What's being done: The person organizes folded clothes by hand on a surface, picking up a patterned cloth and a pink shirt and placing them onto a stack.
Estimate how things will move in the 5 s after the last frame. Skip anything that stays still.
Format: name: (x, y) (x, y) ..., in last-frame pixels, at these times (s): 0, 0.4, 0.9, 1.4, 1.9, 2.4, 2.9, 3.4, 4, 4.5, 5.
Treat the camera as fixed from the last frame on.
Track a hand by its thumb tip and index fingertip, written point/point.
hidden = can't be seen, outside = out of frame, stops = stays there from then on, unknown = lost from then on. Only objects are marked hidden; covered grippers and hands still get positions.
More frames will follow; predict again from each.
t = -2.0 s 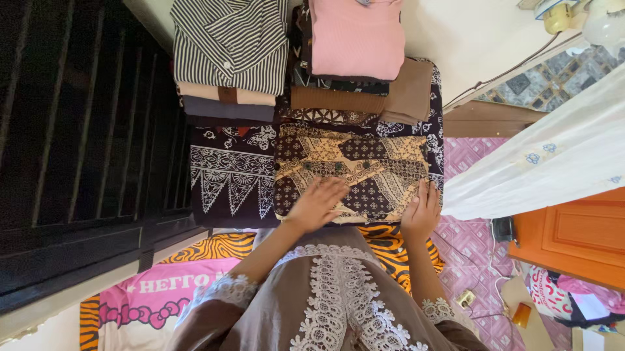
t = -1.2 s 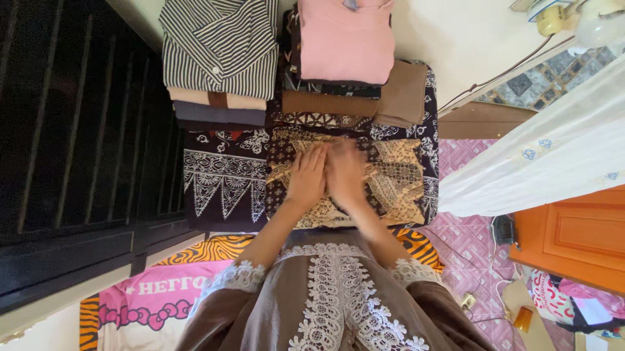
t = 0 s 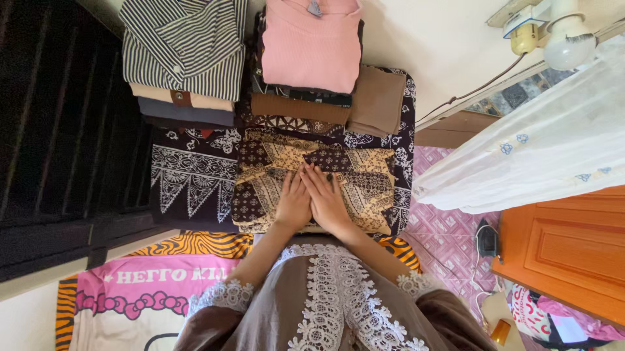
left hand: (313, 197)/(313, 170) (289, 199)/(281, 172) (260, 179)/(249, 165) (302, 166)/(281, 143) (243, 161)/(229, 139) (299, 169)/(293, 149) (231, 169)/(221, 153) (304, 209)/(307, 189) (217, 195)/(217, 185) (306, 175)/(298, 155) (251, 176)/(240, 155)
right hand: (312, 191)/(308, 173) (347, 195)/(359, 167) (346, 168)/(361, 151) (322, 176)/(330, 152) (382, 172)/(396, 156) (312, 177)/(316, 153) (374, 175)/(386, 156) (308, 213)/(300, 188) (379, 186)/(381, 172) (317, 179)/(323, 154) (387, 175)/(395, 157)

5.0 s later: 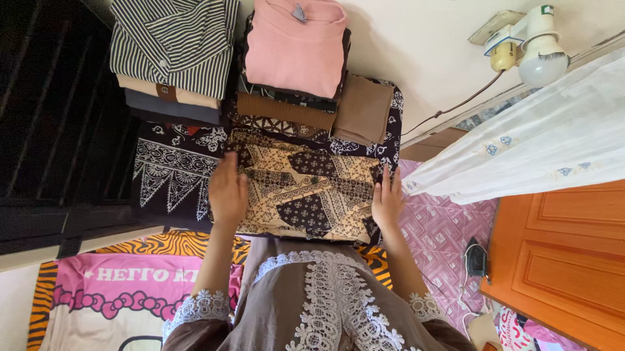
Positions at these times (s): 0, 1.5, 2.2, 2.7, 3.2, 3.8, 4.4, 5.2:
brown and tan batik patterned garment: (299, 186) (319, 191) (310, 193) stops
left hand: (242, 175)/(233, 154) (329, 236)/(322, 196) (235, 196)/(224, 182) (268, 195)/(254, 199) (260, 186)/(235, 158) (240, 216)/(245, 208) (257, 178)/(243, 171) (277, 178)/(257, 179)
right hand: (378, 183)/(386, 165) (324, 186)/(323, 181) (319, 187)/(322, 181) (329, 187)/(333, 177) (331, 189)/(341, 182) (333, 187)/(334, 180) stops

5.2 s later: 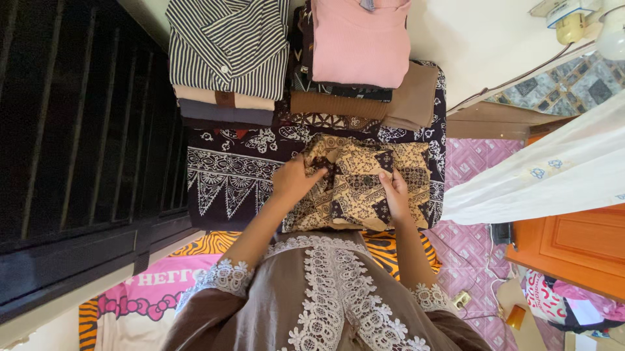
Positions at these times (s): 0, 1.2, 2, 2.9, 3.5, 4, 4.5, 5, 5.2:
brown and tan batik patterned garment: (358, 182) (360, 184) (354, 179) (351, 180) (352, 175) (352, 175) (349, 175) (356, 169) (357, 166)
left hand: (324, 171)/(303, 173) (318, 163)/(317, 159) (335, 197)/(314, 178) (271, 183)/(265, 181) (329, 186)/(329, 159) (325, 186)/(326, 161) (291, 173)/(272, 171) (324, 146)/(321, 143) (352, 138)/(354, 129)
right hand: (381, 174)/(378, 168) (381, 173)/(381, 166) (380, 171)/(383, 163) (332, 185)/(328, 161) (338, 186)/(342, 162) (413, 183)/(421, 163) (372, 202)/(385, 173) (364, 215)/(379, 178) (384, 206)/(397, 178)

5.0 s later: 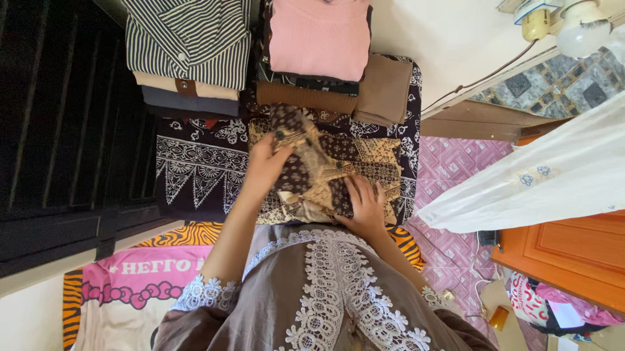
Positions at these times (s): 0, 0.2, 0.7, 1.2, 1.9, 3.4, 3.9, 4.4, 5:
left hand: (287, 147)/(285, 144) (311, 139)/(314, 130) (265, 173)/(266, 160) (260, 174)/(249, 159) (315, 184)/(314, 159) (284, 164)/(276, 144) (322, 183)/(322, 158) (253, 202)/(236, 183) (267, 182)/(240, 185)
right hand: (334, 217)/(348, 180) (356, 207)/(368, 180) (392, 208)/(399, 193) (382, 222)/(391, 194) (341, 173)/(347, 151) (386, 165)/(393, 147) (323, 186)/(319, 163) (361, 191)/(368, 168) (281, 200)/(278, 171)

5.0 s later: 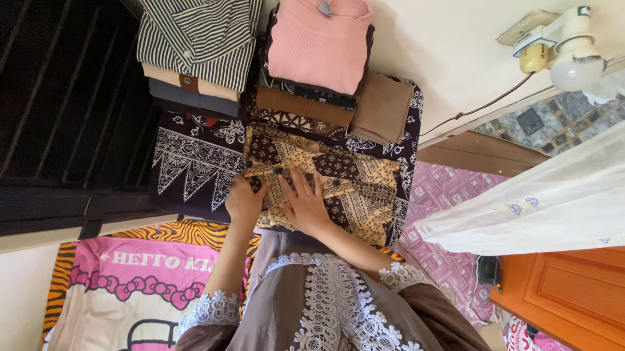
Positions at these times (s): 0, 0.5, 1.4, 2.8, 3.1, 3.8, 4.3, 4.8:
brown and tan batik patterned garment: (319, 185) (336, 189) (348, 197) stops
left hand: (269, 184)/(242, 185) (309, 203)/(298, 171) (342, 233)/(353, 214) (340, 235)/(346, 212) (340, 233)/(345, 214) (317, 193)/(322, 173) (330, 243)/(342, 234) (315, 200)/(297, 184)
right hand: (280, 203)/(280, 174) (330, 181)/(315, 171) (349, 162)/(365, 146) (352, 177)/(358, 162) (307, 215)/(297, 199) (333, 167)/(329, 152) (334, 165)/(330, 150) (314, 201)/(322, 173)

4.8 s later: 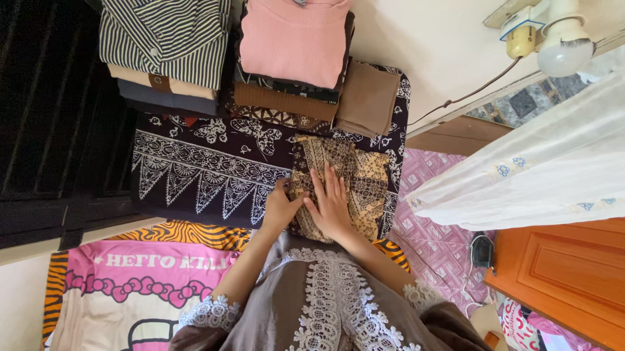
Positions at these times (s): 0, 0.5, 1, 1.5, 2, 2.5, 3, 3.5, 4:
brown and tan batik patterned garment: (339, 190) (374, 193) (384, 196) (364, 187) (323, 170) (267, 168) (240, 169) (227, 169) (227, 169)
left hand: (306, 195)/(288, 179) (385, 230)/(375, 190) (380, 210)/(364, 195) (355, 207)/(349, 175) (271, 171)/(297, 180) (241, 180)/(239, 163) (215, 167)/(205, 158) (237, 167)/(233, 145) (202, 154)/(200, 136)
right hand: (304, 196)/(312, 167) (381, 184)/(378, 176) (397, 187)/(404, 182) (378, 186)/(387, 169) (345, 160)/(332, 156) (301, 173)/(311, 160) (279, 178)/(295, 165) (236, 167)/(236, 145) (276, 153)/(283, 138)

